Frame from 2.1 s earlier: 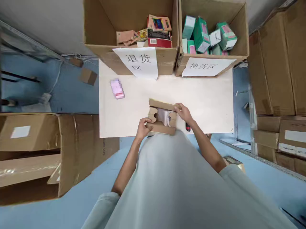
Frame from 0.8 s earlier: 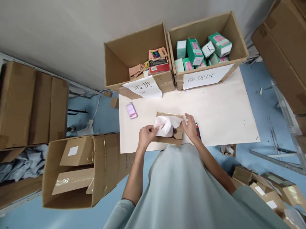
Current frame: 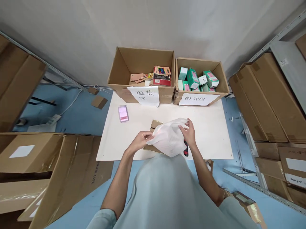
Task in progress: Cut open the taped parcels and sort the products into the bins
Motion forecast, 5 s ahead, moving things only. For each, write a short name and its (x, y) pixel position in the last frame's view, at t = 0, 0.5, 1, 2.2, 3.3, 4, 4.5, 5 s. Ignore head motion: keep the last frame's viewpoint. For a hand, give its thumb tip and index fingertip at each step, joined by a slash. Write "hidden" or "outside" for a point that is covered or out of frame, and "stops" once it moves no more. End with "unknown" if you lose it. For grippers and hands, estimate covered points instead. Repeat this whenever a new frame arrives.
white foam wrapping sheet: (168, 137) (163, 134) (170, 132) (161, 153) stops
small pink picture booklet: (164, 134) (162, 138) (170, 143) (173, 126) (172, 131) (166, 131) (169, 129) (166, 139)
left hand: (157, 137)/(153, 142) (158, 136)/(155, 140) (162, 137)/(160, 139) (167, 131)/(167, 129) (166, 134)/(165, 130) (173, 137)/(171, 133) (158, 132)/(155, 125) (157, 135)/(156, 137)
right hand: (180, 123)/(186, 118) (171, 141)/(171, 137) (173, 140)/(174, 141) (182, 129)/(182, 126) (179, 130)/(175, 125) (167, 138)/(163, 138) (176, 134)/(170, 132) (175, 135)/(171, 130)

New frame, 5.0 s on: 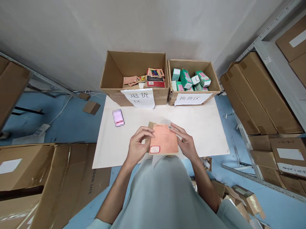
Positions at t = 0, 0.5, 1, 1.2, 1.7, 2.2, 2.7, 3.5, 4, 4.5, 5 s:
white foam wrapping sheet: (160, 157) (160, 157) (160, 157) (160, 157) (160, 157) (160, 157) (160, 157) (160, 157) (164, 137) (165, 134) (169, 136)
small pink picture booklet: (164, 139) (166, 138) (162, 131) (166, 134) (163, 137) (161, 137) (160, 134) (148, 60) (157, 74) stops
left hand: (154, 137)/(154, 138) (154, 136)/(148, 136) (152, 131)/(154, 129) (153, 130)/(155, 130) (152, 132)/(155, 135) (154, 140)/(152, 134) (152, 137)/(152, 130) (135, 85)/(123, 64) (157, 153)/(159, 142) (155, 143)/(157, 141) (168, 142)/(163, 139)
right hand: (173, 135)/(168, 130) (171, 136)/(168, 127) (171, 135)/(168, 128) (175, 130)/(168, 136) (172, 132)/(166, 137) (165, 138)/(163, 132) (162, 139)/(161, 130) (163, 94)/(167, 83) (172, 136)/(173, 128) (174, 137)/(171, 135) (165, 146)/(163, 143)

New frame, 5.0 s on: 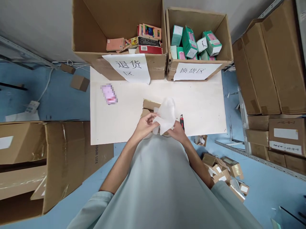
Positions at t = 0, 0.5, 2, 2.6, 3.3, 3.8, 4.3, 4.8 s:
small open cardboard box: (155, 114) (155, 114) (155, 121) (187, 160) outside hidden hidden hidden
white foam wrapping sheet: (165, 116) (161, 118) (156, 122) (186, 159) outside hidden hidden hidden
left hand: (163, 122)/(158, 119) (156, 122)/(155, 120) (145, 123)/(144, 116) (176, 149)/(178, 139) outside (213, 209)/(213, 206) (176, 181)/(175, 174) (82, 180)/(90, 172)
right hand: (160, 126)/(159, 123) (164, 125)/(161, 115) (163, 131)/(165, 128) (187, 174)/(189, 168) outside (217, 219)/(211, 205) (191, 182)/(188, 174) (108, 169)/(117, 160)

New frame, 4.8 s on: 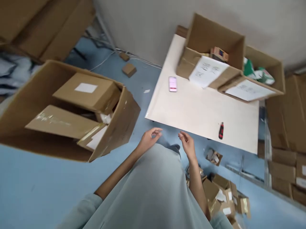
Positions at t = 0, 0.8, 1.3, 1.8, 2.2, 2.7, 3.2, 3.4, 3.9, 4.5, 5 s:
wide cardboard parcel with white label: (87, 93) (87, 93) (83, 98) (78, 95) (60, 94) (126, 79) (202, 102) (201, 105) (202, 108) stops
left hand: (161, 133)/(162, 131) (88, 112)/(88, 114) (88, 116)/(91, 121) (72, 111)/(79, 112) (36, 122)/(50, 118) (93, 105)/(102, 96) (191, 109)/(186, 103) (195, 116)/(188, 108) (161, 114)/(158, 111) (58, 137)/(59, 139) unknown
right hand: (180, 134)/(178, 132) (99, 91)/(107, 95) (98, 85)/(108, 87) (88, 88)/(97, 82) (40, 78)/(48, 63) (126, 71)/(136, 56) (224, 109)/(225, 108) (220, 121)/(218, 120) (182, 106)/(182, 104) (90, 117)/(95, 116) (40, 115)/(57, 108)

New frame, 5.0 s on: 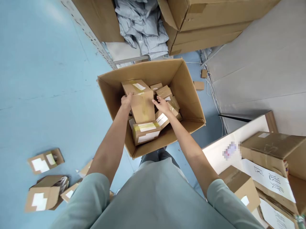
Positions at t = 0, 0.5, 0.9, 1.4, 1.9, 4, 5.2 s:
narrow taped cardboard parcel with two labels: (139, 99) (136, 97) (211, 102) (245, 183) (254, 192) (255, 199) (255, 199)
taped cardboard parcel with label across seam: (165, 115) (165, 115) (165, 115) (165, 115) (165, 115) (173, 108) (235, 195)
right hand: (149, 98)/(155, 95) (154, 105)/(154, 98) (248, 166)/(237, 138) outside/(259, 215) outside/(274, 228) unknown

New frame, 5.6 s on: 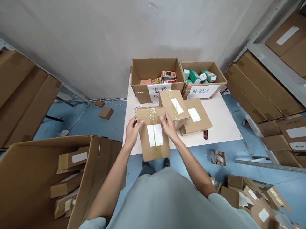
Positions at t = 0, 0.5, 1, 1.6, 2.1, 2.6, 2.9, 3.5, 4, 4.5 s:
wide cardboard parcel with white label: (195, 116) (195, 116) (197, 114) (197, 111) (204, 106) (216, 102) (212, 105) (213, 108) stops
narrow taped cardboard parcel with two labels: (174, 108) (174, 108) (174, 108) (174, 108) (174, 108) (174, 108) (171, 105) (179, 124) (188, 119) (198, 106)
taped cardboard parcel with label across seam: (153, 133) (154, 116) (153, 113) stops
left hand: (143, 121)/(140, 113) (146, 115)/(145, 110) (157, 122)/(157, 118) (199, 129)/(192, 122) (217, 127)/(212, 116) (210, 122)/(210, 117) (177, 107)/(170, 102) (175, 127)/(165, 118) (184, 122)/(180, 114) (200, 117)/(194, 109)
right hand: (160, 115)/(162, 109) (168, 123)/(167, 117) (196, 129)/(200, 126) (206, 124)/(211, 120) (216, 118)/(212, 117) (230, 113)/(223, 114) (217, 107)/(216, 105) (186, 104)/(185, 105) (203, 120)/(199, 115) (209, 114)/(208, 108)

